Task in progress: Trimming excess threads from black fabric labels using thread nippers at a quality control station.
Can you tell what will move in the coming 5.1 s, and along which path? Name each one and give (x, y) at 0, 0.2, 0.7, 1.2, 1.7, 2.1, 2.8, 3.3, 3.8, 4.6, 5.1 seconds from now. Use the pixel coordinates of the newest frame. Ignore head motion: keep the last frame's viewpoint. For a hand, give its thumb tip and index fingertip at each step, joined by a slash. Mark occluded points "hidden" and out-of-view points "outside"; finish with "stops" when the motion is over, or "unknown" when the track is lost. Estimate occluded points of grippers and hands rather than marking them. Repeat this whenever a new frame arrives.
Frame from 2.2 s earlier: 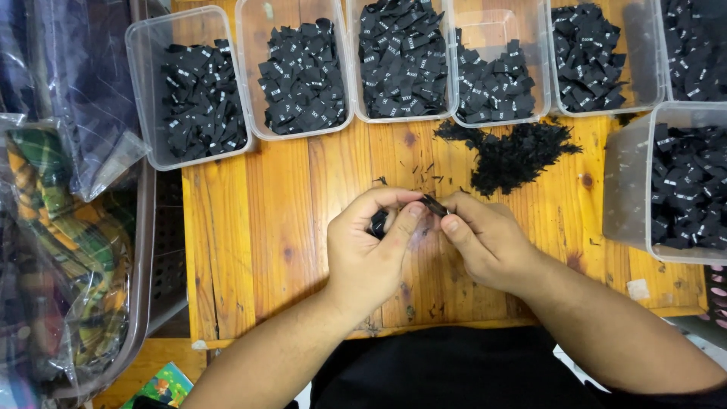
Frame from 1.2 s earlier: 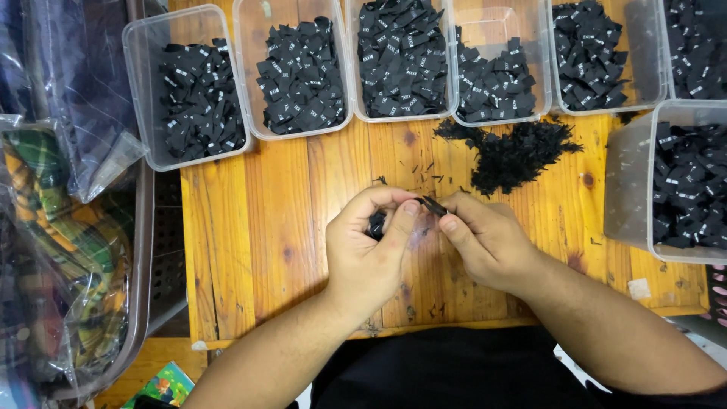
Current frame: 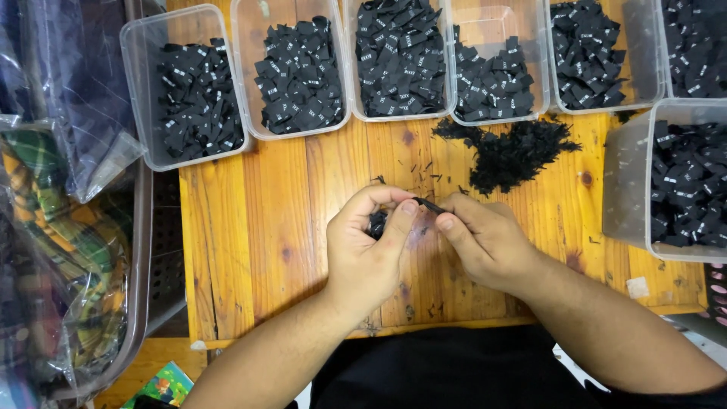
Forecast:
left hand: (413, 197)/(415, 191) (409, 198)/(412, 191) (409, 196)/(412, 192) (411, 196)/(410, 192) (413, 200)/(413, 195) (413, 202)/(416, 198) (416, 203)/(417, 199) (415, 204)/(417, 200) (415, 207)/(418, 202) (417, 212)/(420, 210) (420, 214)/(420, 212)

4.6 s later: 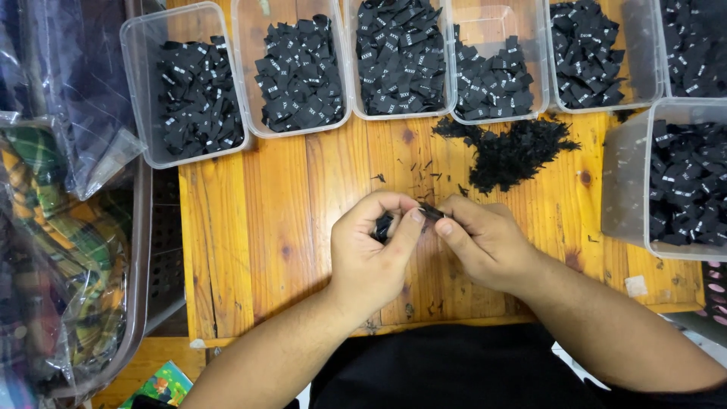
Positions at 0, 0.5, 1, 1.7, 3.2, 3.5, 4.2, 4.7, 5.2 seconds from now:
black metal thread nippers: (435, 214) (436, 214) (442, 210) (475, 204) (471, 220) (463, 230) (479, 204) (485, 186) (486, 196)
bunch of black fabric labels: (382, 228) (382, 229) (382, 228) (389, 229) (395, 227) (406, 234) (405, 235) (393, 218) (395, 223)
small black fabric label: (423, 208) (423, 208) (425, 210) (437, 211) hidden hidden hidden hidden hidden
small black fabric label: hidden hidden hidden hidden hidden hidden (430, 213) (434, 199) (438, 204)
left hand: (417, 210)/(420, 208) (420, 212)/(420, 210) (419, 209)/(422, 207) (433, 218)/(431, 193) (383, 176)/(425, 155) (393, 191)/(432, 172) (413, 189)/(452, 202) (433, 203)/(437, 201) (435, 210)/(438, 212)
right hand: (441, 217)/(430, 234) (444, 217)/(433, 236) (454, 209)/(440, 233) (443, 213)/(442, 209) (433, 224)/(431, 208) (424, 229)/(417, 207) (423, 209)/(419, 201) (456, 191)/(443, 182) (445, 206)/(444, 198)

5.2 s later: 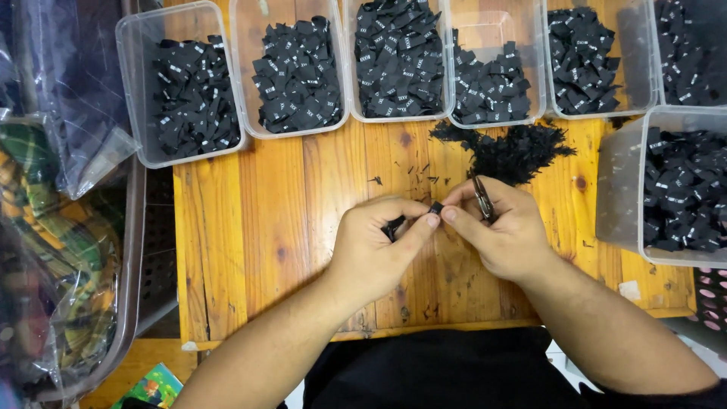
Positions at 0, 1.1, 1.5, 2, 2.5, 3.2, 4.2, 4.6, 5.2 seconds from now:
black metal thread nippers: (484, 201) (435, 210) (434, 211) (435, 213) (434, 213) (441, 204) (465, 215) (470, 211) (471, 213)
bunch of black fabric labels: (393, 227) (379, 221) (380, 224) (381, 226) (380, 226) (379, 225) (374, 217) (375, 218) (384, 228)
small black fabric label: (436, 208) (421, 203) (422, 205) (423, 207) (422, 207) (423, 206) (421, 212) (427, 210) (428, 219)
left hand: (434, 215)/(437, 217) (416, 204)/(419, 199) (420, 207)/(421, 205) (421, 208)/(422, 206) (421, 209)/(422, 209) (422, 207)/(423, 198) (410, 204)/(408, 194) (416, 201)/(413, 193) (424, 223)/(430, 214)
right hand: (443, 210)/(442, 203) (447, 213)/(437, 232) (447, 213)/(439, 232) (447, 217)/(437, 237) (444, 217)/(438, 238) (456, 207)/(442, 234) (433, 227)/(432, 217) (440, 219)/(436, 212) (440, 220)/(440, 217)

